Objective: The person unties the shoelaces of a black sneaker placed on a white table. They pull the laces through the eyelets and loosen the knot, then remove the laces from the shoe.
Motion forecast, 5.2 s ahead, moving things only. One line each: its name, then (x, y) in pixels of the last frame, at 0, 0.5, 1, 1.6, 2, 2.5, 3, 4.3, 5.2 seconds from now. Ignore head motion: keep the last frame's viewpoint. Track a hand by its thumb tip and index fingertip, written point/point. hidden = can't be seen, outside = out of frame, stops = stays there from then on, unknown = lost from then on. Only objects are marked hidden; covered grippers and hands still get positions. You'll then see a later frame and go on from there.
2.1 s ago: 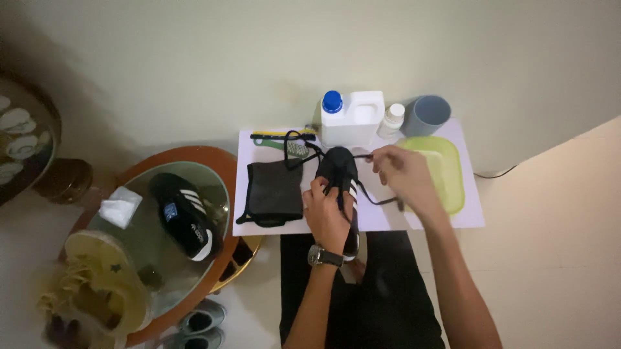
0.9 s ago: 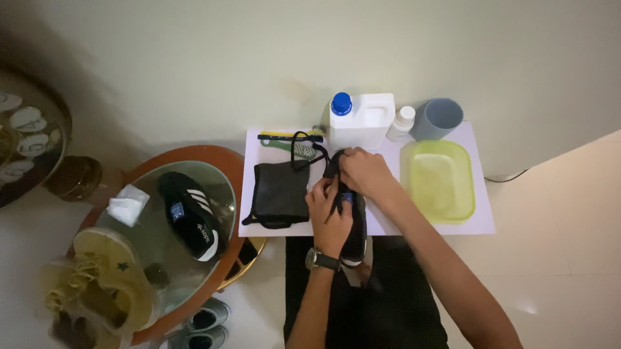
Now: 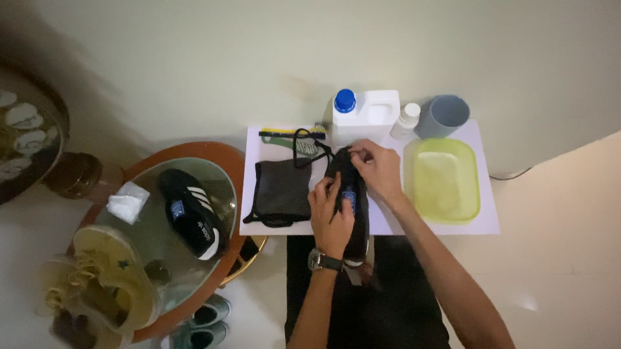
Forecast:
black shoelace: (347, 169) (348, 171) (348, 168) (348, 170) (347, 164) (350, 170) (343, 168) (353, 148) (348, 172)
right hand: (353, 152)/(351, 148) (345, 160)/(342, 164) (346, 172)/(341, 157) (339, 174)/(329, 167) (344, 149)/(342, 147) (351, 169)/(351, 163) (336, 161)/(337, 167) (342, 135)/(346, 146) (349, 173)/(351, 165)

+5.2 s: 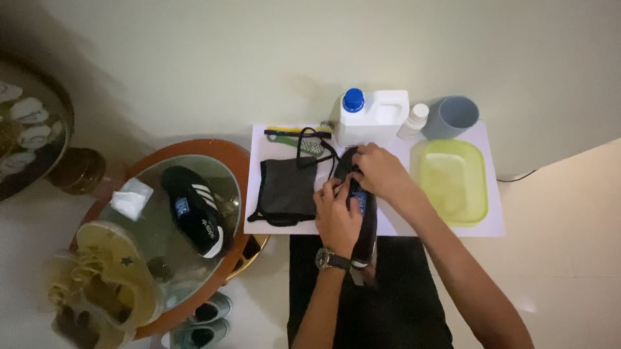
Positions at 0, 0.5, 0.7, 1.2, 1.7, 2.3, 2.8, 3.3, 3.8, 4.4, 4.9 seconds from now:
black shoelace: (354, 172) (355, 170) (360, 161) (375, 163) (359, 166) (366, 157) (363, 166) (360, 168) (368, 163) stops
left hand: (352, 199)/(347, 181) (351, 199)/(347, 184) (349, 200)/(347, 177) (351, 199)/(349, 177) (351, 199)/(348, 181) (349, 199)/(346, 175) (345, 190)/(343, 181) (344, 188)/(346, 179) (349, 195)/(348, 177) (354, 188)/(348, 179) (354, 173)/(350, 173)
right hand: (355, 172)/(357, 165) (355, 175)/(362, 171) (348, 159)/(349, 164) (366, 138)/(369, 146) (349, 172)/(347, 166) (362, 139)/(356, 149) (362, 174)/(361, 170) (354, 159)/(356, 166) (353, 163)/(353, 166) (354, 159)/(352, 164) (355, 158)/(352, 164)

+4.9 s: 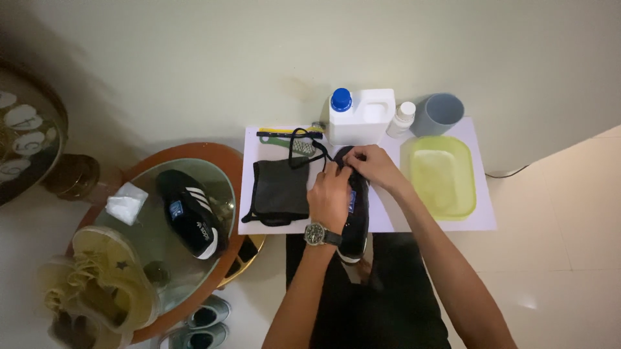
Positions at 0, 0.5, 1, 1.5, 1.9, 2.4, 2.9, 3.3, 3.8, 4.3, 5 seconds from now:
black shoelace: (356, 159) (350, 160) (352, 159) (369, 163) (355, 160) (346, 152) (362, 143) (373, 160) (369, 165) (327, 167) (371, 159)
left hand: (345, 171)/(341, 171) (343, 172)/(341, 152) (343, 180)/(333, 155) (342, 194)/(338, 169) (340, 189)/(340, 168) (339, 191)/(339, 168) (339, 192)/(339, 167) (345, 174)/(349, 159) (347, 165)/(349, 165) (276, 163)/(282, 159) (344, 162)/(344, 169)
right hand: (346, 156)/(344, 162) (349, 151)/(343, 161) (343, 159)/(350, 168) (362, 140)/(365, 149) (337, 164)/(346, 165) (338, 147)/(335, 143) (354, 135)/(353, 135) (372, 172)/(382, 153) (360, 180)/(376, 152) (370, 178)/(364, 171) (362, 178)/(361, 170)

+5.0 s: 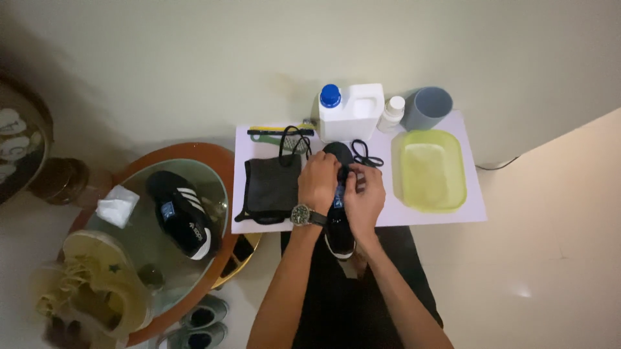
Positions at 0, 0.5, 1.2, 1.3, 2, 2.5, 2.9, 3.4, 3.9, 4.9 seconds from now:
black shoelace: (361, 156) (308, 163) (309, 158) (306, 157) (302, 160) (306, 163) (306, 161) (304, 154) (304, 158) (307, 158)
left hand: (335, 159)/(335, 167) (284, 154)/(295, 156) (347, 158)/(341, 159) (347, 159)/(337, 160) (281, 155)/(291, 162) (344, 164)/(337, 162) (341, 167)/(342, 170) (337, 168)/(328, 149) (339, 169)/(336, 172) (320, 163)/(327, 167)

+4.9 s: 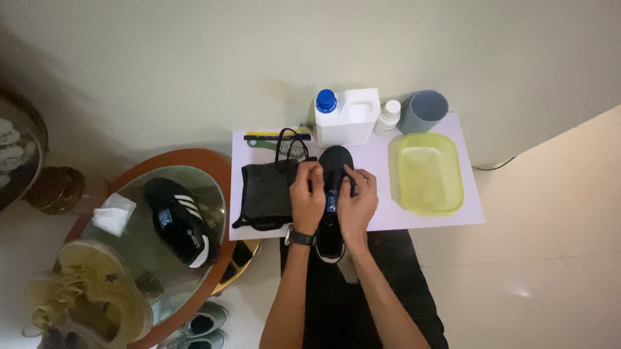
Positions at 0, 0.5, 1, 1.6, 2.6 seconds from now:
black shoelace: (302, 162) (294, 162) (291, 155) (285, 153) (250, 148)
black shoelace: (288, 147) (288, 147) (284, 141) (282, 150) (241, 140)
left hand: (316, 167)/(322, 170) (263, 132)/(274, 121) (298, 155)/(284, 133) (290, 162)/(282, 139) (236, 159)/(241, 140)
right hand: (348, 178)/(346, 166) (293, 197)/(293, 163) (306, 166)/(299, 134) (296, 154)/(286, 141) (260, 141)/(245, 134)

